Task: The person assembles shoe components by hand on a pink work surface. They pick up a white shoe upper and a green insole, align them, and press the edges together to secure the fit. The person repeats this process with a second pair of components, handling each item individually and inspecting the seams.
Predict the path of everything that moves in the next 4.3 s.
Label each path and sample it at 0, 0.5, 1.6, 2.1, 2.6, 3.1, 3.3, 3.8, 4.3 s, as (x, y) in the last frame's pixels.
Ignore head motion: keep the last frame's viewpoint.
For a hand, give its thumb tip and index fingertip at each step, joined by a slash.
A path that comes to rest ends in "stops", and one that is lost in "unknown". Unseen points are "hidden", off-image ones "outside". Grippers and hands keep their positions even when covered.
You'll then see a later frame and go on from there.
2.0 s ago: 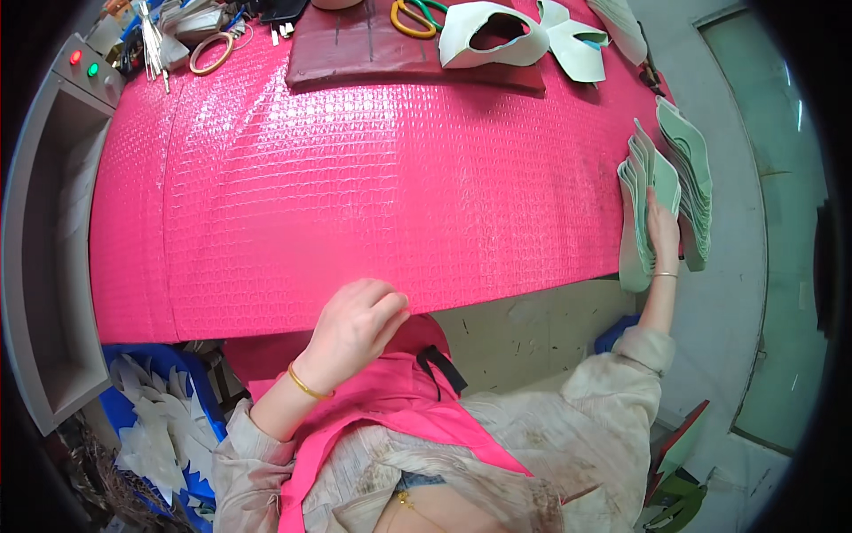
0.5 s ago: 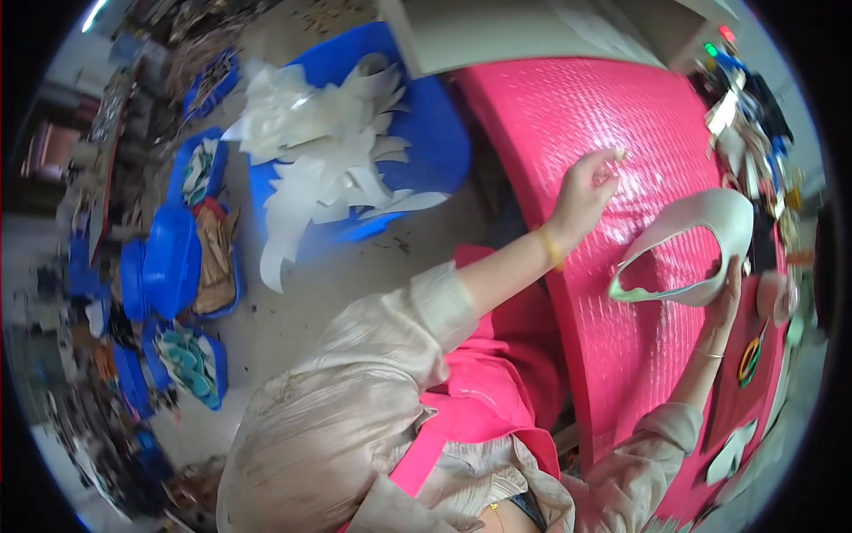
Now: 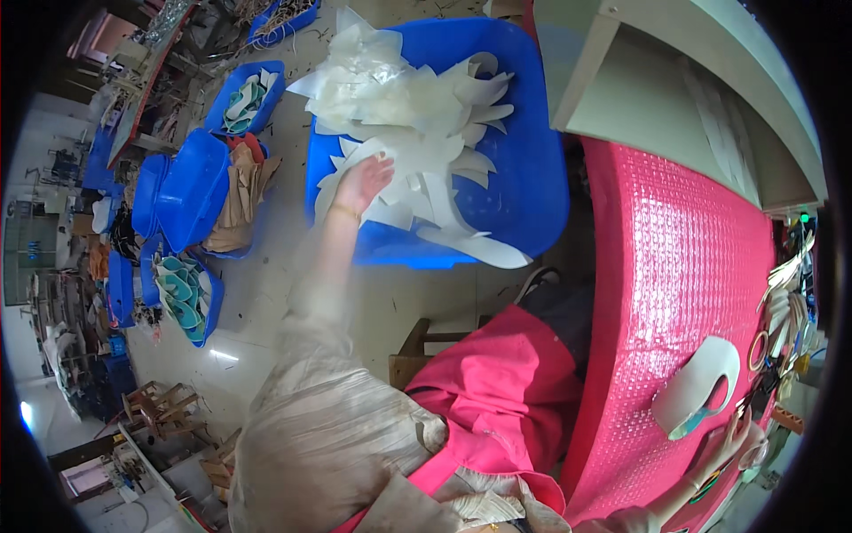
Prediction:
bunch of translucent sheets: (373, 83) (363, 74) outside (584, 526) outside outside (584, 532) outside outside
left hand: (376, 156)/(383, 154) (364, 97)/(367, 95) outside outside (629, 508)/(639, 508) outside outside outside outside
right hand: (736, 418)/(748, 410) (705, 450)/(716, 438) outside outside outside outside outside outside outside

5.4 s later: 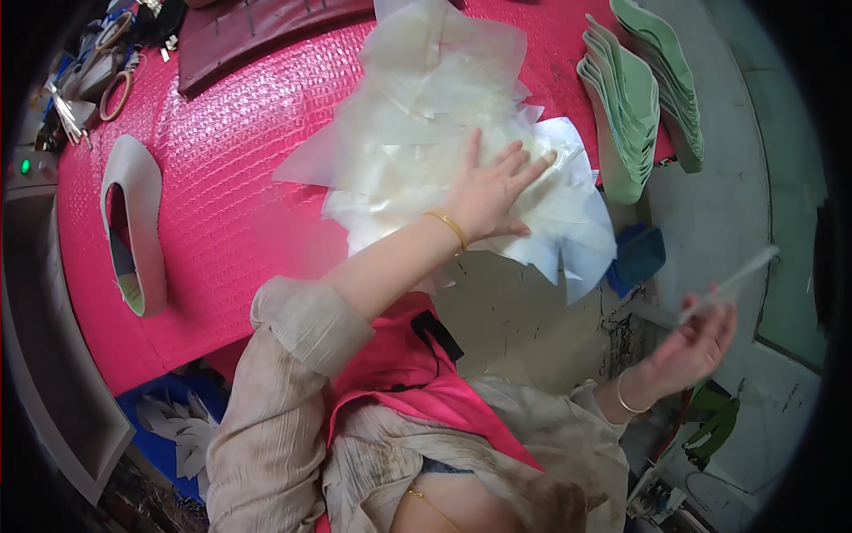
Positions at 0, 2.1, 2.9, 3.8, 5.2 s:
white shoe upper: (137, 220) (253, 309) (276, 290) (277, 282) (218, 225)
bunch of translucent sheets: (439, 147) (439, 147) (439, 147) (481, 131) outside
translucent toe stiffener piece: (729, 284) (230, 280) (240, 268) (226, 268) (126, 215)
left hand: (523, 234)/(550, 160) (187, 308)/(205, 313) (210, 301)/(185, 274) (217, 337)/(177, 292) (67, 271)/(68, 274)
right hand: (702, 306)/(715, 293) (208, 264)/(213, 270) (218, 268)/(239, 253) (481, 6)/outside (228, 128)/(215, 126)

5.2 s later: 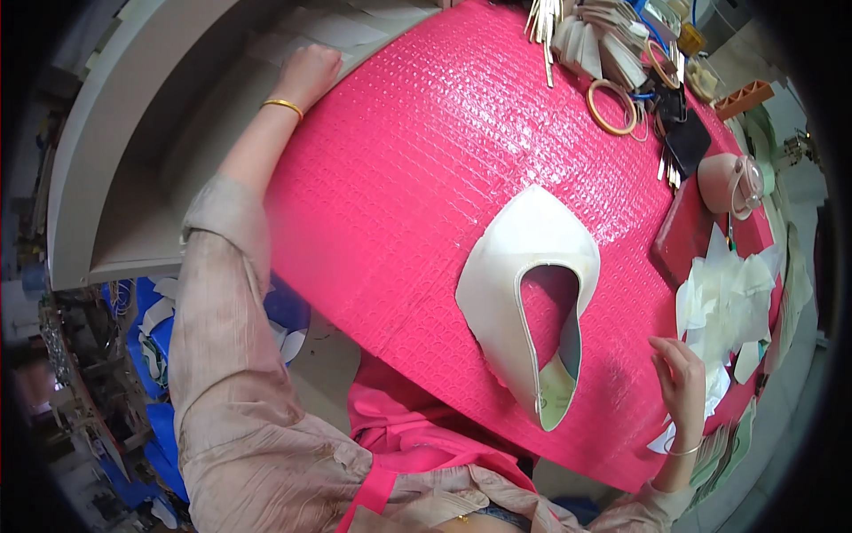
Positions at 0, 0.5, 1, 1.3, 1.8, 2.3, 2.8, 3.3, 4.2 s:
white shoe upper: (513, 286) (513, 286) (513, 286) (513, 286) (494, 228) (588, 259) (589, 237) (635, 182) (644, 200)
translucent toe stiffener piece: (535, 224) (535, 224) (543, 224) (548, 224) (555, 223) hidden hidden hidden hidden
white heel stiffener piece: (277, 48) (277, 38) (267, 103) (297, 203) (628, 408) (662, 415) (666, 454) (683, 429) (689, 365)
left hand: (338, 61)/(332, 62) (274, 34)/(268, 41) (260, 35)/(267, 39) (292, 164)/(318, 103) (523, 424)/(524, 399) (633, 457)/(627, 433) (639, 461)/(661, 422) (719, 435)/(695, 411) (636, 380)/(660, 371)
right hand: (657, 359)/(656, 343) (620, 367)/(608, 348) (363, 54)/(326, 117) (398, 37)/(314, 121) (639, 410)/(658, 360) (664, 437)/(718, 397) (643, 467)/(730, 437) (624, 452)/(721, 434) (724, 382)/(717, 353)

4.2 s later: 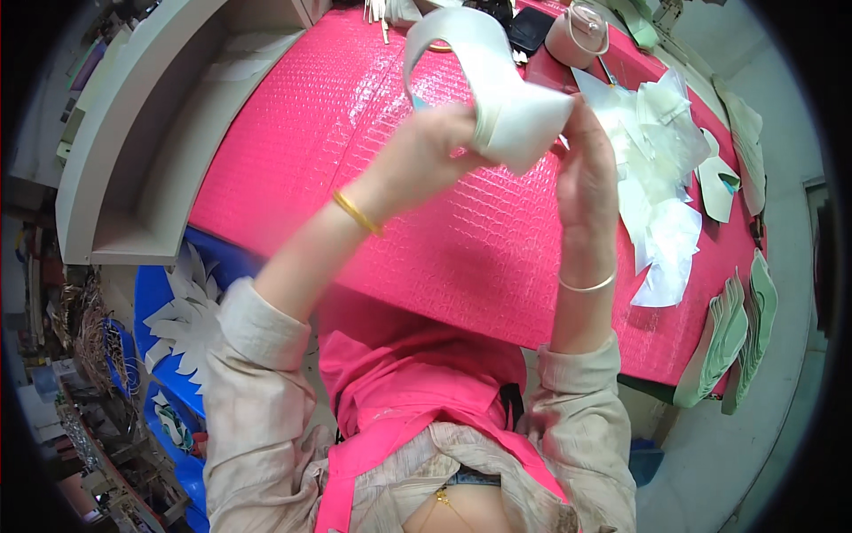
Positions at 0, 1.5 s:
white shoe upper: (486, 80) (473, 173)
white heel stiffener piece: (526, 123) (451, 226)
left hand: (485, 165)/(500, 144) (433, 266)/(437, 241)
right hand: (582, 116)/(560, 106) (473, 143)/(469, 144)

